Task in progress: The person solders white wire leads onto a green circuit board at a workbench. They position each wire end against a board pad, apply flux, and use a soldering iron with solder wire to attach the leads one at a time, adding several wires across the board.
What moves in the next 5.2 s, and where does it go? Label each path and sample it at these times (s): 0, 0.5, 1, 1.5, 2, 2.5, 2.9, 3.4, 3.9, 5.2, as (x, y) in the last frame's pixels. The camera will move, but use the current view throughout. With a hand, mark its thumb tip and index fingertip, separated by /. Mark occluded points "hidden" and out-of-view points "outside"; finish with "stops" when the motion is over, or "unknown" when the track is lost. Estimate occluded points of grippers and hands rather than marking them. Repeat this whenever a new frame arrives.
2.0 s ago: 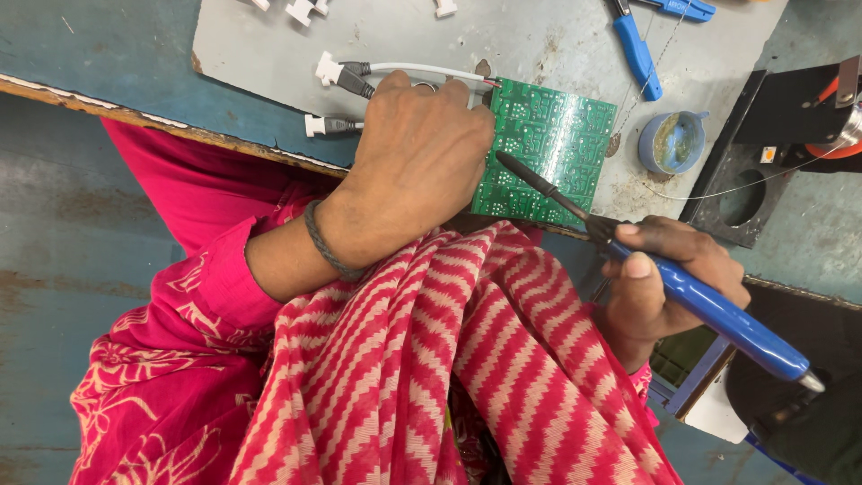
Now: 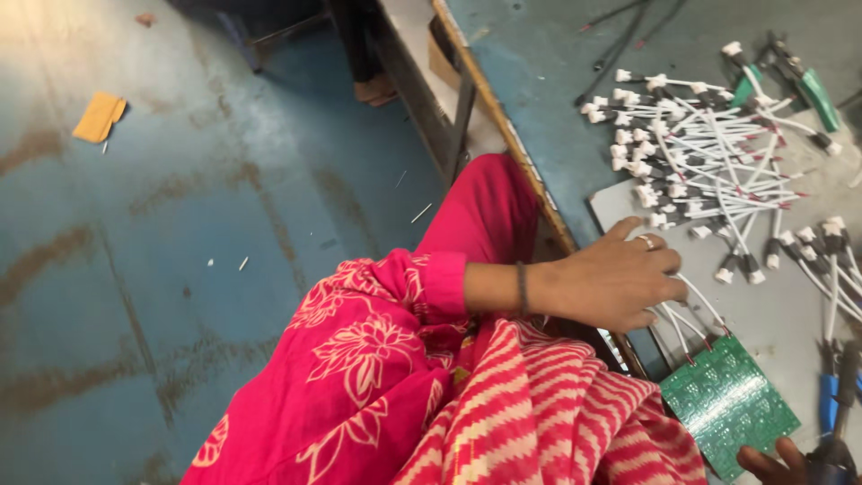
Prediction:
blue-handled soldering iron: (835, 447) (822, 474) outside outside outside outside outside outside outside outside
green circuit board: (729, 406) (729, 406) (729, 406) (712, 389) (693, 424) stops
white wire lead with connector: hidden hidden hidden hidden hidden (789, 329) (749, 324) (698, 317) (628, 393) (637, 416)
left hand: (647, 318)/(679, 296) (641, 333)/(673, 301) (656, 313)/(668, 299) (598, 308)/(614, 302) (685, 271)/(691, 263) (796, 325)/(813, 331) (736, 283)/(725, 268) (691, 316)/(692, 307) (631, 405)/(647, 398) (627, 421)/(649, 425)
right hand: (814, 470)/(857, 457) (828, 454)/outside unknown

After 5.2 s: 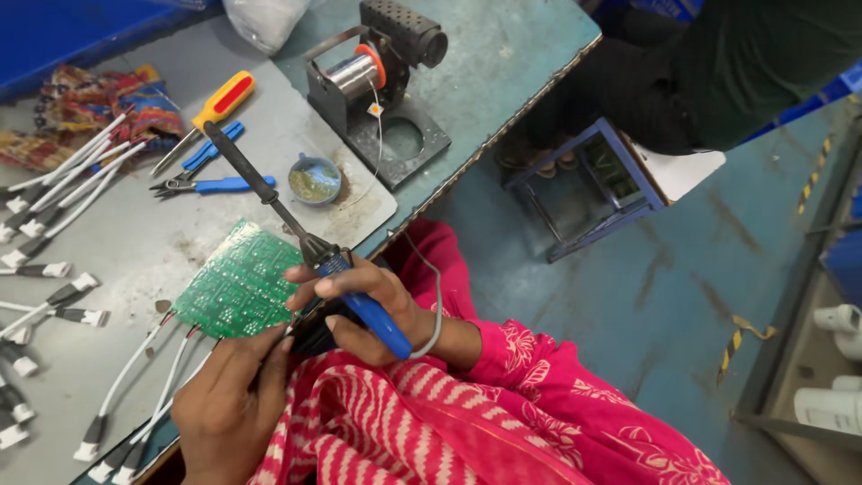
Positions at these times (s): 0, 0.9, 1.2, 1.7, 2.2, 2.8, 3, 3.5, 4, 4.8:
blue-handled soldering iron: (333, 265) (491, 186) (488, 188) (483, 189) (481, 191) (480, 187) (466, 184) (436, 187) (467, 197) (468, 198)
white wire lead with connector: (276, 339) (234, 149) (258, 141) (266, 137) (274, 138) (223, 159) (166, 244) (176, 265) (258, 138) (280, 131)
left hand: (287, 343)/(279, 328) (287, 172)/(283, 182) (298, 172)/(287, 184) (296, 167)/(287, 179) (310, 166)/(297, 182) (266, 175)/(265, 182) (254, 234)/(254, 227) (255, 244)/(248, 239) (293, 161)/(285, 162) (310, 152)/(305, 158)
right hand: (337, 316)/(328, 288) (453, 235)/(490, 196) (449, 238)/(485, 198) (445, 239)/(481, 199) (444, 240)/(478, 198) (445, 237)/(479, 198) (438, 237)/(467, 194) (413, 241)/(435, 195) (438, 242)/(464, 198) (437, 242)/(466, 199)

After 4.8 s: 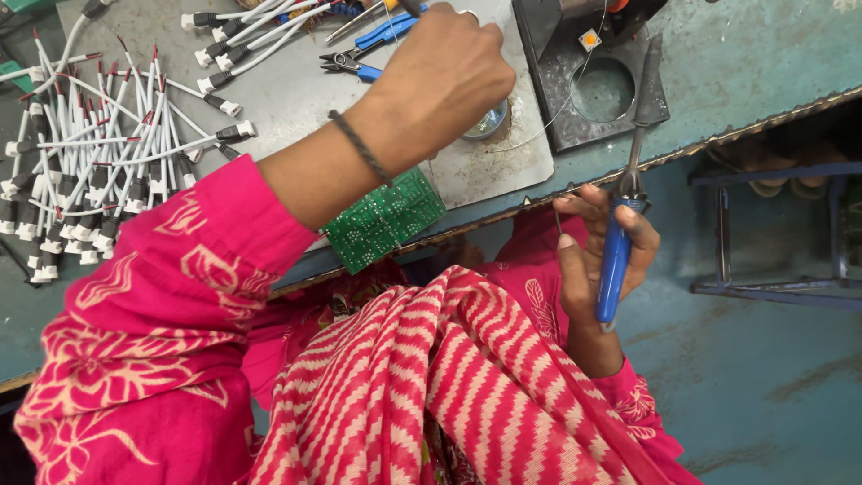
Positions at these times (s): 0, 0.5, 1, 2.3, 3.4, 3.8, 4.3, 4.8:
blue-handled soldering iron: (626, 206) (606, 194) (610, 199) hidden (597, 198) (601, 197) (601, 191) (532, 207)
white wire lead with connector: (451, 47) (348, 109) (387, 72) (383, 68) (379, 129) (374, 122) (359, 152) (345, 237)
left hand: (472, 81)/(464, 86) (413, 119)/(415, 110) (436, 84)/(438, 77) (455, 46)/(453, 40) (434, 129)/(431, 119) (415, 125)/(418, 118) (415, 149)/(414, 139) (395, 223)/(391, 211)
right hand: (562, 236)/(622, 210) (545, 232)/(600, 201) (549, 239)/(604, 206) (551, 148)/(602, 114) (539, 240)/(588, 206) (541, 238)/(592, 203) (540, 235)/(593, 200) (480, 251)/(521, 223)

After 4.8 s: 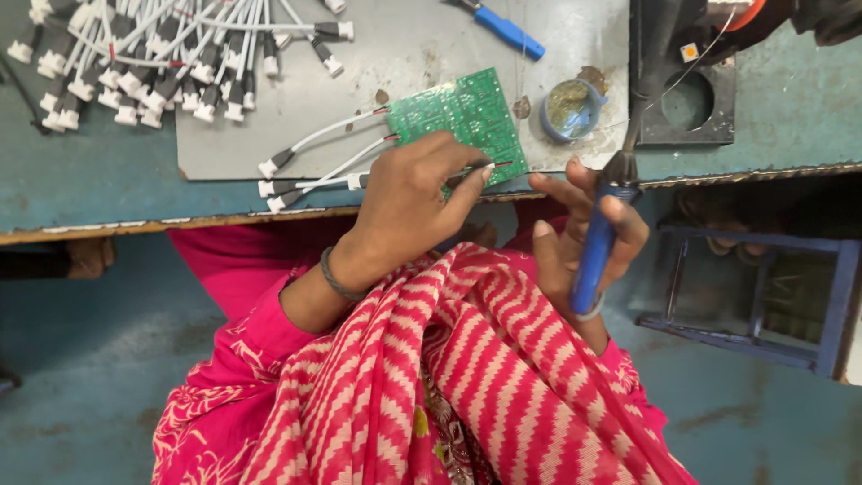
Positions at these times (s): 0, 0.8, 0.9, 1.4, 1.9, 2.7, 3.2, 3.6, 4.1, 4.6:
blue-handled soldering iron: (614, 191) (554, 182) (552, 186) (573, 178) (590, 173) (575, 182) (515, 191) (514, 193) (497, 208) (551, 183)
white wire lead with connector: (428, 174) (398, 191) (399, 190) (346, 195) (345, 208) (355, 209) (369, 216) (372, 217) (369, 215) (361, 214)
left hand: (483, 173)/(482, 162) (444, 182)/(439, 173) (445, 178)/(439, 170) (399, 179)/(393, 166) (402, 194)/(396, 191) (409, 196)/(402, 195) (415, 202)/(410, 197) (415, 202)/(410, 197) (410, 192)/(407, 184) (406, 194)/(399, 196)
right hand: (540, 224)/(609, 201) (495, 217)/(539, 193) (492, 220)/(533, 194) (508, 211)/(560, 187) (525, 212)/(581, 185) (530, 215)/(574, 185) (469, 235)/(497, 202) (464, 237)/(499, 201) (450, 250)/(483, 218) (498, 223)/(542, 191)

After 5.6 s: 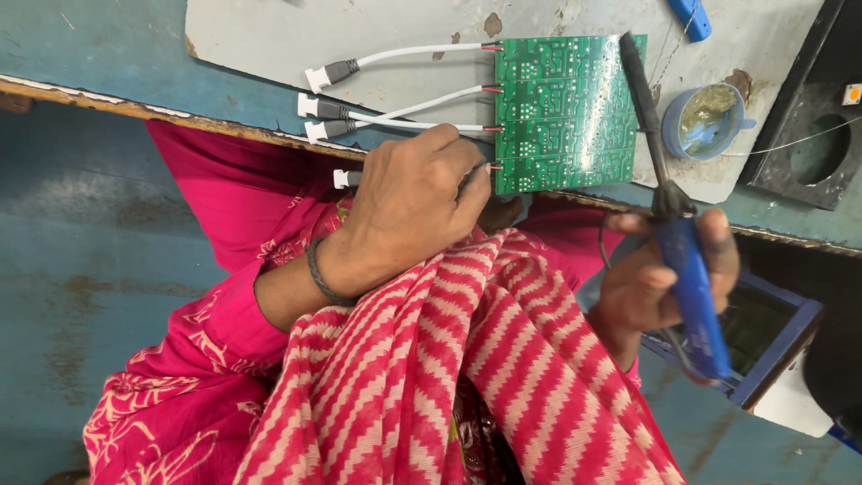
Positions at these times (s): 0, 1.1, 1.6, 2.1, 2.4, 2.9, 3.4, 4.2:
blue-handled soldering iron: (676, 226) (678, 240) (650, 237) (649, 245) (678, 238) (661, 234) (700, 239) (807, 277)
left hand: (484, 170)/(471, 172) (474, 169)/(453, 174) (475, 166)/(451, 174) (471, 170)/(453, 176) (471, 167)/(455, 173) (473, 167)/(455, 171) (474, 169)/(457, 170) (497, 176)/(481, 170)
right hand: (665, 279)/(726, 220) (706, 246)/(701, 229) (674, 241)/(687, 222) (663, 235)/(680, 227) (711, 226)/(724, 220) (676, 227)/(679, 217) (726, 237)/(749, 225) (828, 264)/(827, 260)

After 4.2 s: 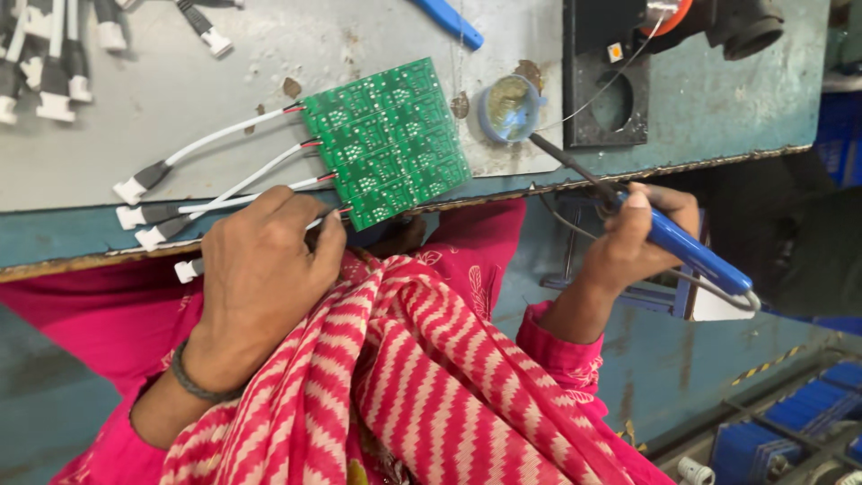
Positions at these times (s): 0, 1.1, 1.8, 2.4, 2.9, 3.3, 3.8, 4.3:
blue-handled soldering iron: (633, 210) (618, 188) (619, 176) (525, 220) (492, 221) (505, 219) (493, 221) (506, 221)
small blue flux cup: (509, 109) (484, 87) stops
left hand: (337, 217)/(323, 215) (334, 217)/(320, 215) (334, 216)/(318, 217) (320, 218)/(306, 223) stops
right hand: (641, 196)/(642, 192) (631, 172)/(627, 173) (625, 159)/(624, 159) (541, 209)/(546, 201) (495, 211)/(501, 199) (510, 208)/(515, 198) (495, 213)/(501, 201) (509, 210)/(518, 200)

